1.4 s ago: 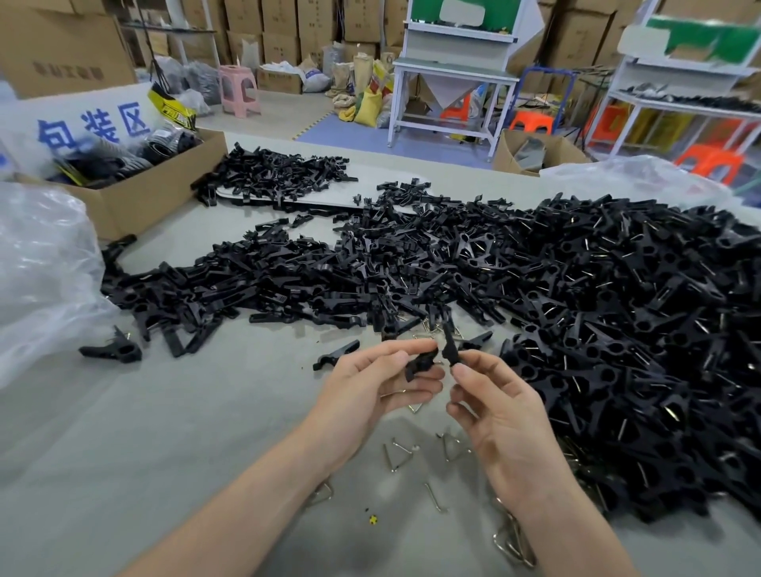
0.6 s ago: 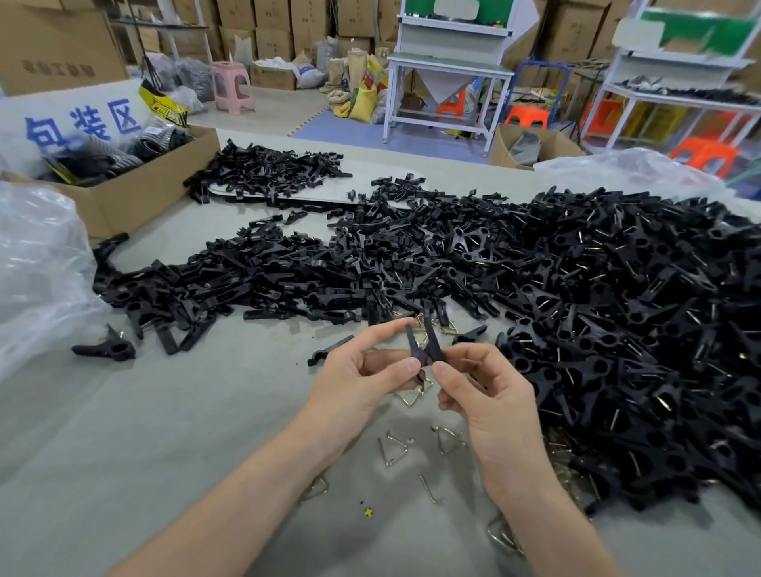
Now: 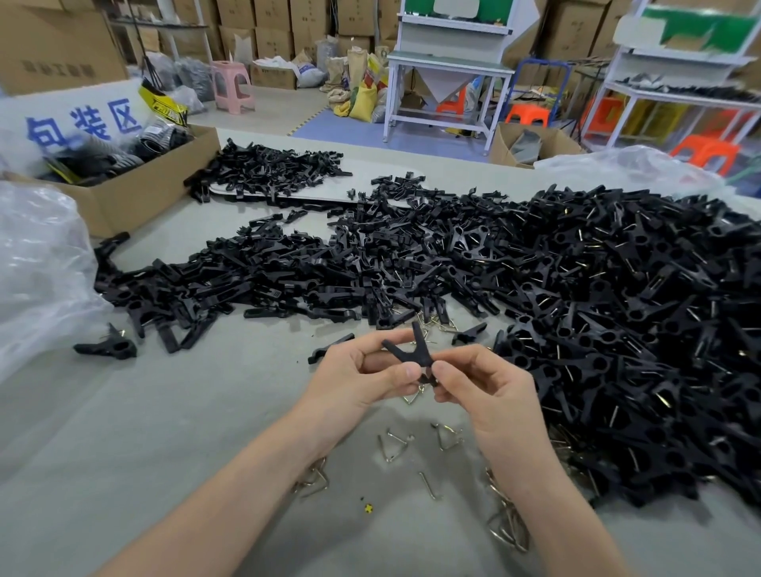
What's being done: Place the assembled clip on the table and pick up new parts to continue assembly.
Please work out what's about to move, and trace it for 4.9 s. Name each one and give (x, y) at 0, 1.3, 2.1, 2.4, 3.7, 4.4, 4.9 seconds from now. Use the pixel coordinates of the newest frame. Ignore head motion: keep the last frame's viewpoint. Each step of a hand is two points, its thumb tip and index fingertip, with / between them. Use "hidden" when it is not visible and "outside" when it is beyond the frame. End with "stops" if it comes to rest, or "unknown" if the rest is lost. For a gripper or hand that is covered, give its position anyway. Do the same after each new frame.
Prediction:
black plastic clip half: (404, 356) (409, 363) (420, 372) (424, 376) (450, 396) (444, 398) (478, 372)
black plastic clip half: (422, 349) (408, 346) (417, 354) (422, 356) (452, 372) (453, 374) (486, 353)
metal wire spring: hidden hidden (521, 377) (456, 349) (457, 384) hidden hidden
left hand: (421, 374)/(424, 333) (417, 376)/(413, 350) (423, 385)/(426, 355) (426, 386)/(431, 359) (451, 397)/(455, 366) (468, 426)/(462, 333) (406, 354)/(394, 318)
right hand: (433, 368)/(427, 361) (563, 493)/(567, 479) (521, 378)/(514, 374) (451, 347)/(451, 366) (468, 380)/(411, 377) (447, 386)/(423, 371) (470, 363)/(468, 330)

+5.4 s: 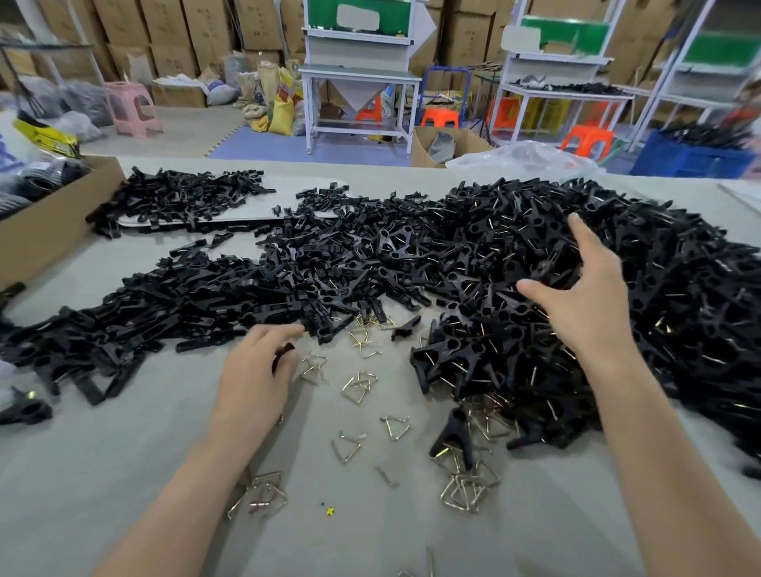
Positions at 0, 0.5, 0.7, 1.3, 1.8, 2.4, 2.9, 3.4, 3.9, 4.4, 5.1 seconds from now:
black plastic clip half: (282, 355) (284, 352) (339, 349) (364, 376) (372, 358) (363, 361) (365, 369) (344, 354) (350, 356) (362, 365) (379, 377)
black plastic clip half: hidden hidden hidden (409, 364) (389, 354) (377, 358) (370, 358) (341, 342) (346, 343) (357, 353) (378, 363)
metal wire spring: hidden hidden hidden hidden hidden hidden hidden hidden hidden (444, 400) (413, 372)
left hand: (292, 354)/(302, 330) (287, 353)/(287, 341) (340, 360)/(348, 344) (353, 356)/(358, 345) (372, 373)/(380, 353) (370, 369)/(377, 350) (384, 379)/(380, 353) (343, 357)/(341, 341) (348, 360)/(350, 344) (367, 373)/(364, 349) (388, 390)/(386, 362)
right hand: (519, 277)/(567, 215) (401, 357)/(398, 329) (375, 370)/(381, 334) (400, 348)/(401, 323) (377, 373)/(370, 354) (376, 378)/(376, 353) (401, 358)/(383, 353) (488, 423)/(505, 428) (480, 433)/(485, 422) (442, 400)/(451, 410) (402, 373)/(405, 379)

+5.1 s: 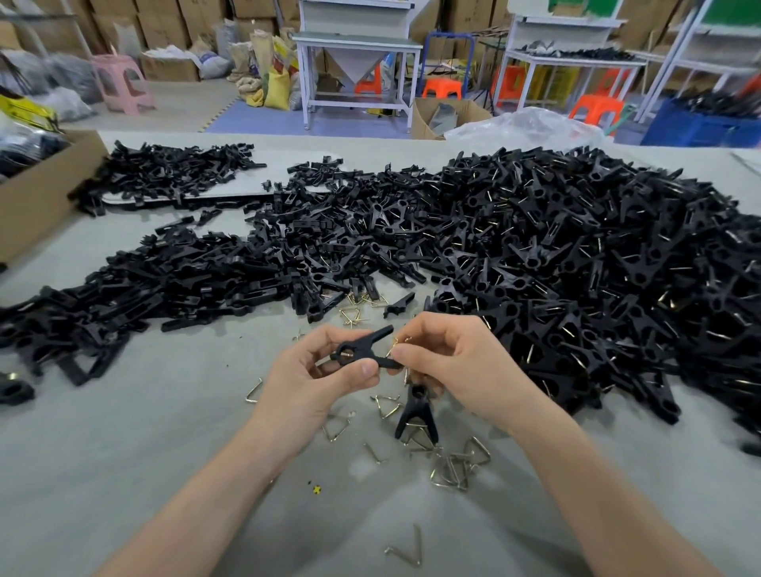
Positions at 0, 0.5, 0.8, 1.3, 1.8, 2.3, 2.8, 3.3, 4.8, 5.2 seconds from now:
black plastic clip half: (363, 355) (351, 337) (360, 345) (355, 339) (352, 337) (359, 352) (365, 352) (368, 357) (370, 358) (383, 350)
black plastic clip half: (365, 340) (354, 324) (366, 331) (359, 325) (356, 324) (361, 336) (366, 336) (370, 343) (374, 340) (387, 331)
metal wire spring: (401, 350) (404, 330) (395, 333) (408, 334) (386, 341) (413, 340) (391, 337) (387, 348) (380, 350) (392, 343)
left hand: (375, 368)/(374, 340) (360, 347)/(357, 323) (363, 355)/(372, 332) (357, 350)/(362, 327) (355, 340)/(360, 325) (376, 367)/(367, 339) (379, 371)/(370, 339) (384, 376)/(373, 349) (386, 370)/(373, 318) (370, 354)/(360, 302)
right hand: (390, 351)/(393, 357) (405, 331)/(402, 318) (406, 327)/(404, 331) (407, 335)/(406, 323) (376, 352)/(379, 341) (402, 339)/(408, 332) (390, 337)/(403, 350) (387, 341)/(396, 360) (379, 343)/(346, 351) (387, 325)/(355, 336)

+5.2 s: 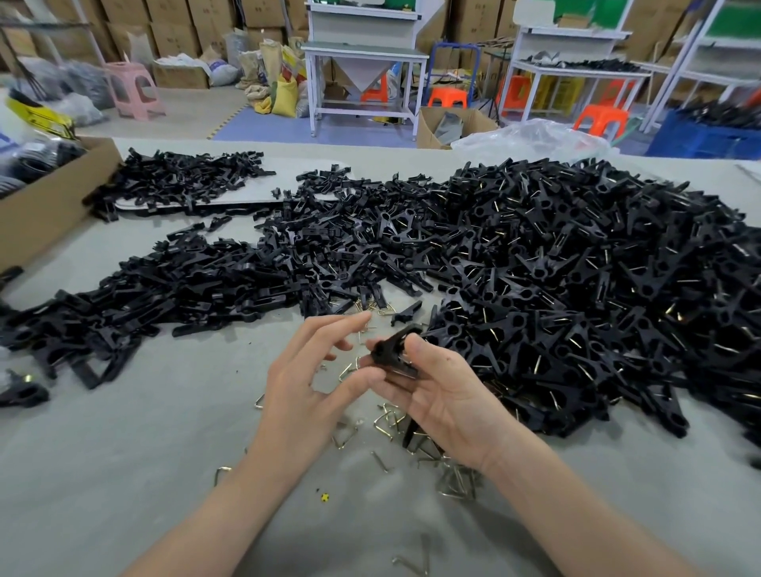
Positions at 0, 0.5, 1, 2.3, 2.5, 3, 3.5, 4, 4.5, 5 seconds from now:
black plastic clip half: (394, 359) (411, 346) hidden hidden hidden hidden hidden hidden hidden hidden
black plastic clip half: (397, 340) (417, 327) hidden hidden hidden hidden hidden hidden hidden hidden
black spring clip: hidden hidden hidden (422, 320) (539, 263) hidden hidden hidden hidden hidden
black plastic clip half: hidden hidden (332, 315) (332, 315) (379, 387) (371, 376) (384, 356) (376, 364) (376, 352) (378, 355)
left hand: (380, 363)/(371, 311) (334, 328)/(356, 314) (330, 328)/(325, 284) (364, 362)/(374, 352) (387, 406)/(389, 359) (371, 376)/(372, 380) (366, 351)/(376, 344) (378, 359)/(390, 363) (382, 364)/(381, 334) (385, 372)/(386, 340)
right hand: (398, 335)/(365, 345) (424, 329)/(388, 326) (536, 301)/(588, 236) (415, 339)/(422, 300) (516, 272)/(551, 254) (392, 377)/(361, 346) (398, 348)/(393, 335) stops

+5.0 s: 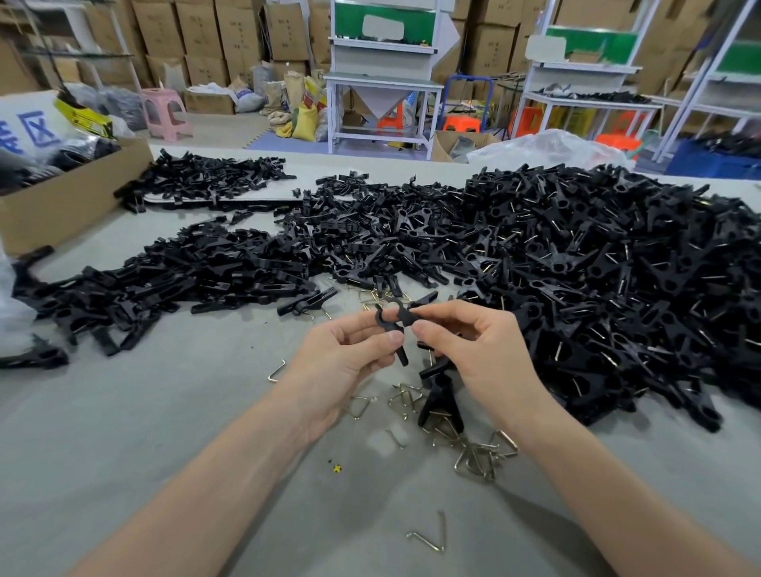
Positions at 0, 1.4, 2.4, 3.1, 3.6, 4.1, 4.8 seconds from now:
black plastic clip half: (395, 333) (356, 297) (366, 301) (380, 313) (392, 319) (406, 324) (408, 331)
black plastic clip half: (407, 314) (352, 284) (362, 291) (373, 302) (390, 303) (405, 307) (412, 313)
metal wire spring: hidden hidden hidden (463, 375) (469, 311) (436, 301) (428, 319)
left hand: (403, 343)/(405, 314) (359, 303)/(351, 285) (368, 306)/(362, 292) (380, 314)/(375, 301) (395, 326)/(390, 304) (411, 337)/(399, 314) (410, 344)/(404, 317)
right hand: (411, 325)/(408, 308) (387, 405)/(388, 393) (463, 492)/(483, 455) (464, 380)/(464, 378) (456, 310)/(451, 304) (438, 301)/(433, 322) (432, 314)/(437, 340)

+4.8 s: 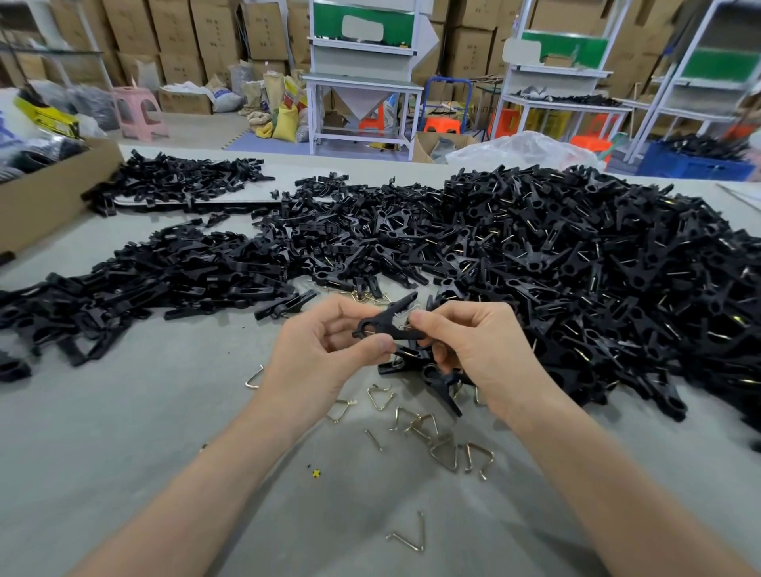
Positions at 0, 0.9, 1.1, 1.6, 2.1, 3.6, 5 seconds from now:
black plastic clip half: hidden hidden hidden hidden hidden (297, 304) (378, 314)
left hand: (389, 344)/(382, 317) (391, 336)/(389, 305) (396, 341)/(400, 305) (385, 340)/(399, 308) (399, 344)/(399, 305) (294, 323)/(304, 312) (364, 327)/(356, 321)
right hand: (410, 314)/(415, 339) (410, 314)/(390, 328) (398, 316)/(373, 328) (397, 317)/(361, 323) (393, 311)/(364, 320) (482, 298)/(499, 235) (416, 310)/(406, 295)

